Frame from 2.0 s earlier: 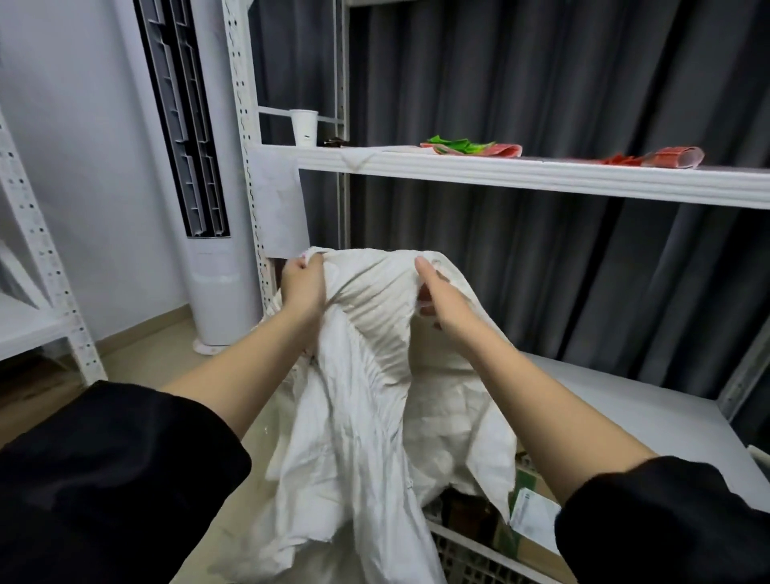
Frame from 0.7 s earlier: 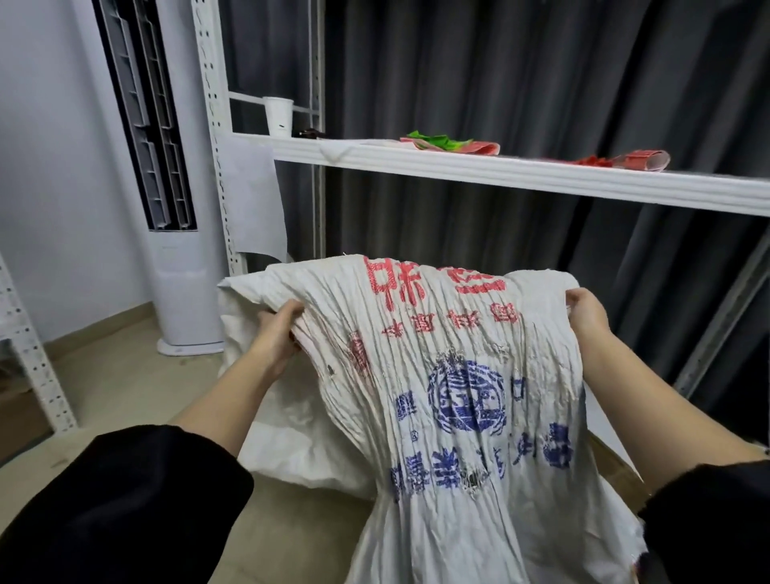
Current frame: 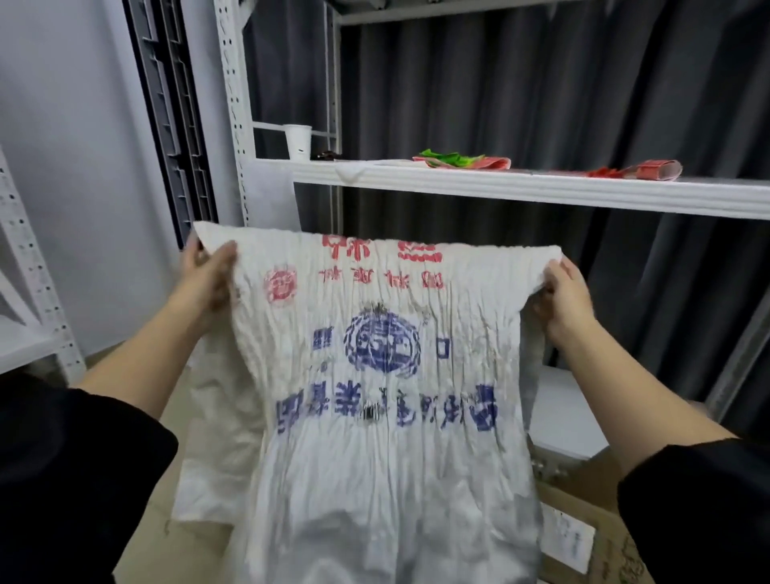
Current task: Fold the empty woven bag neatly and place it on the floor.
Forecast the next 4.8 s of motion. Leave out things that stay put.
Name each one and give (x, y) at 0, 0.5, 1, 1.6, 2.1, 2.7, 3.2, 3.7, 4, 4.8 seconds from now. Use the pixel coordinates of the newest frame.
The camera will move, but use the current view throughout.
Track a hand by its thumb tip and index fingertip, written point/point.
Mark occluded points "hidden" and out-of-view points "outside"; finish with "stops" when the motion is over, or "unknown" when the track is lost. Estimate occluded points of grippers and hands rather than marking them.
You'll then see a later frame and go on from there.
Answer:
white woven sack: (373, 409) (364, 422) (340, 419) (337, 419) (347, 444) (359, 424) (333, 405) (343, 381) (339, 389) (336, 402)
left hand: (230, 247)/(214, 235) (249, 267)/(224, 232) (176, 262)/(178, 242) (134, 270)/(147, 250) (169, 297)/(180, 282) (169, 284)/(155, 282) (190, 243)/(151, 234) (149, 257)/(122, 272) (213, 260)/(193, 254) (288, 263)/(271, 245)
right hand: (539, 269)/(537, 259) (475, 282)/(491, 285) (521, 303)/(521, 307) (502, 271)/(489, 281) (519, 313)/(502, 309) (533, 280)/(537, 296) (466, 290)/(500, 255) (504, 276)/(510, 269) (484, 277)/(490, 279) (385, 265)/(380, 253)

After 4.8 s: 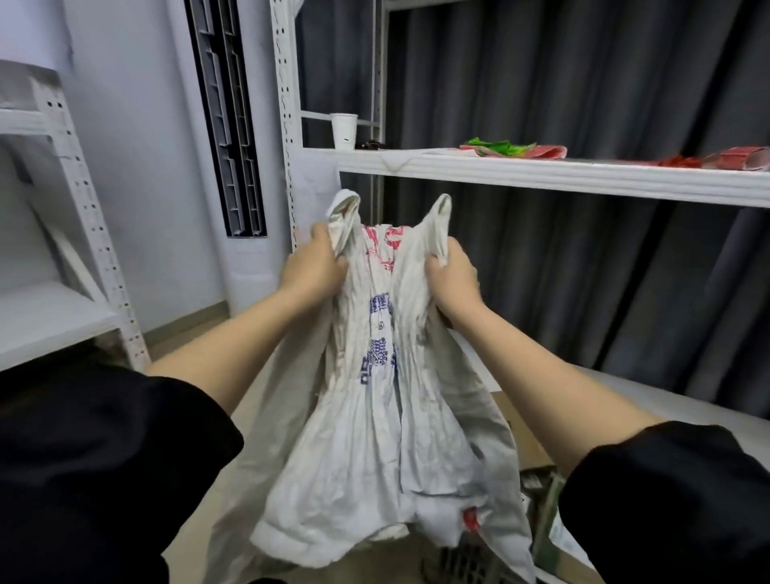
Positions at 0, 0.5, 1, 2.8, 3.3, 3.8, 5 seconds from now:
white woven sack: (379, 391) (377, 344) (361, 275) hidden (366, 333) (380, 364) (379, 380)
left hand: (336, 252)/(320, 233) (388, 235)/(363, 232) (299, 208)/(294, 207) unknown
right hand: (434, 256)/(428, 244) (361, 271)/(354, 232) (453, 413)/(433, 380) unknown

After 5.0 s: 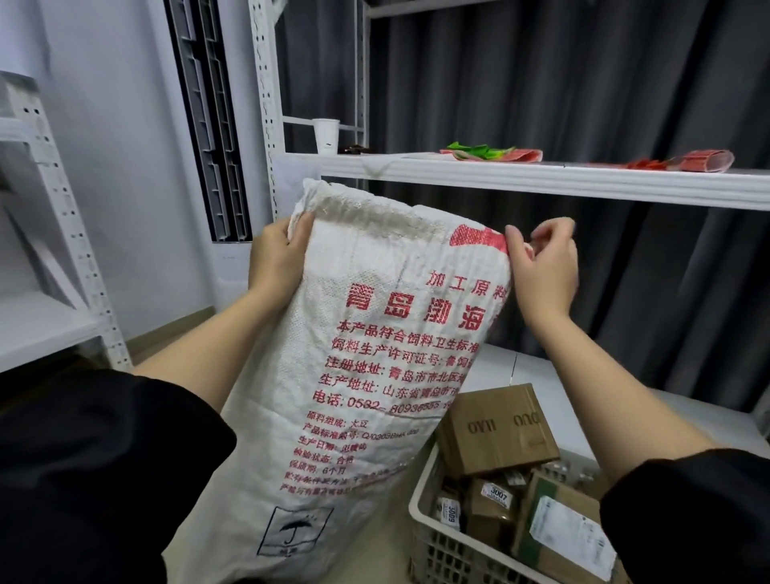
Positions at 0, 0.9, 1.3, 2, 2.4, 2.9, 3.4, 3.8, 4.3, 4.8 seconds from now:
white woven sack: (355, 379) (416, 364) (457, 390) (379, 415) (382, 378) (392, 417) (387, 417) (379, 407) (386, 373) (381, 352)
left hand: (310, 210)/(305, 247) (285, 270)/(330, 290) (388, 280)/(367, 267) (352, 338)/(343, 283) (317, 328)/(314, 310) (309, 288)/(304, 291) (294, 261)/(306, 298) (259, 261)/(285, 282) (341, 309)/(285, 273) (318, 379)/(317, 346)
right hand: (514, 225)/(532, 234) (488, 262)/(492, 260) (547, 261)/(561, 272) (473, 341)/(479, 301) (471, 322)/(475, 333) (517, 294)/(501, 303) (521, 309)/(504, 312) (472, 318)/(458, 324) (471, 329)/(478, 319) (452, 308)/(429, 310)

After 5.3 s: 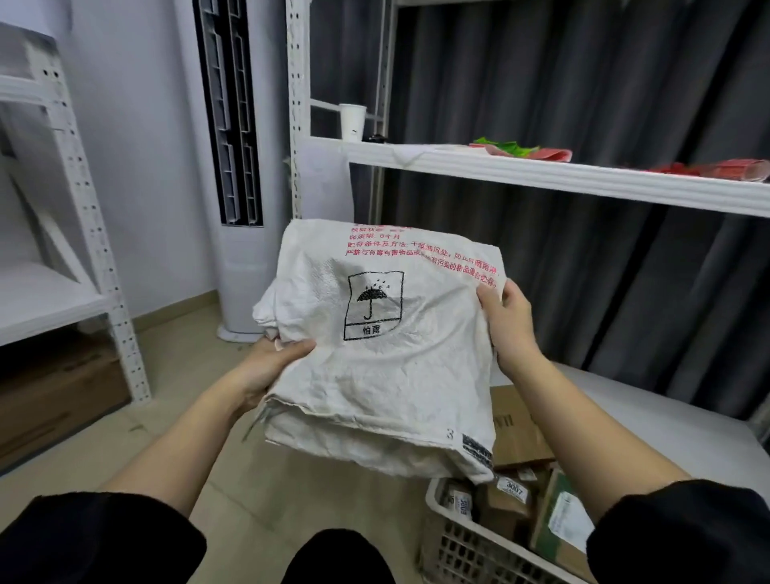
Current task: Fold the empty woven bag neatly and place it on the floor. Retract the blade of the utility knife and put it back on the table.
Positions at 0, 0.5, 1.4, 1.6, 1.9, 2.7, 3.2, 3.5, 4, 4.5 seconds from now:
white woven sack: (385, 343) (349, 344) (338, 424) (334, 434) (334, 440) (328, 436) (332, 421) stops
left hand: (323, 345)/(319, 331) (308, 373)/(306, 377) (308, 468)/(305, 449) (320, 488)/(311, 472) (316, 512)/(312, 476) (299, 509)/(291, 484) (324, 437)/(321, 446) (375, 403)/(374, 410) (560, 393)/(559, 402) outside
right hand: (483, 282)/(477, 276) (392, 353)/(398, 332) (367, 476)/(376, 447) (368, 483)/(381, 459) (345, 507)/(349, 484) (347, 505)/(341, 484) (357, 457)/(355, 459) (398, 419)/(398, 424) (596, 417)/(593, 416) outside

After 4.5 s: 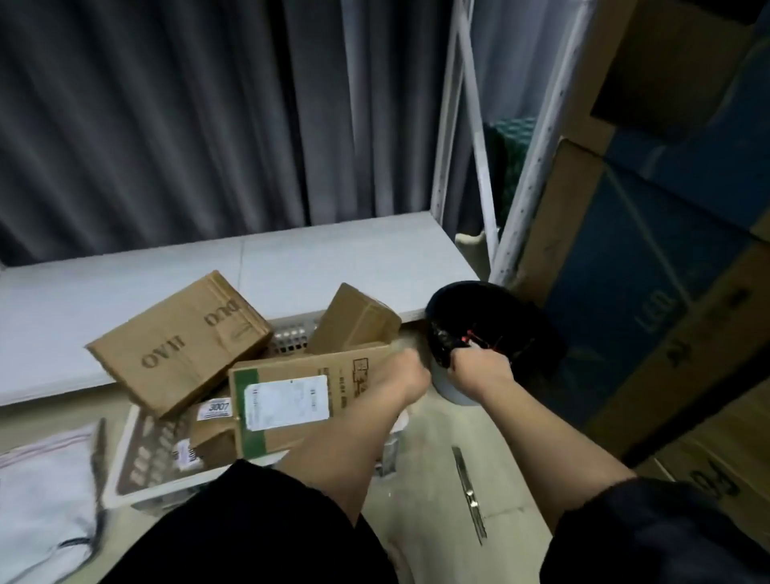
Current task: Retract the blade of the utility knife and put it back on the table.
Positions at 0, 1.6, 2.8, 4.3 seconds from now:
metal utility knife: (469, 494) (454, 417) (168, 251) (162, 294)
left hand: (422, 368)/(419, 375) (444, 409)/(431, 416) (242, 296)/(269, 312) (228, 303)/(255, 316)
right hand: (451, 361)/(455, 361) (448, 430)/(452, 427) (246, 261)/(238, 287) (237, 309)/(217, 301)

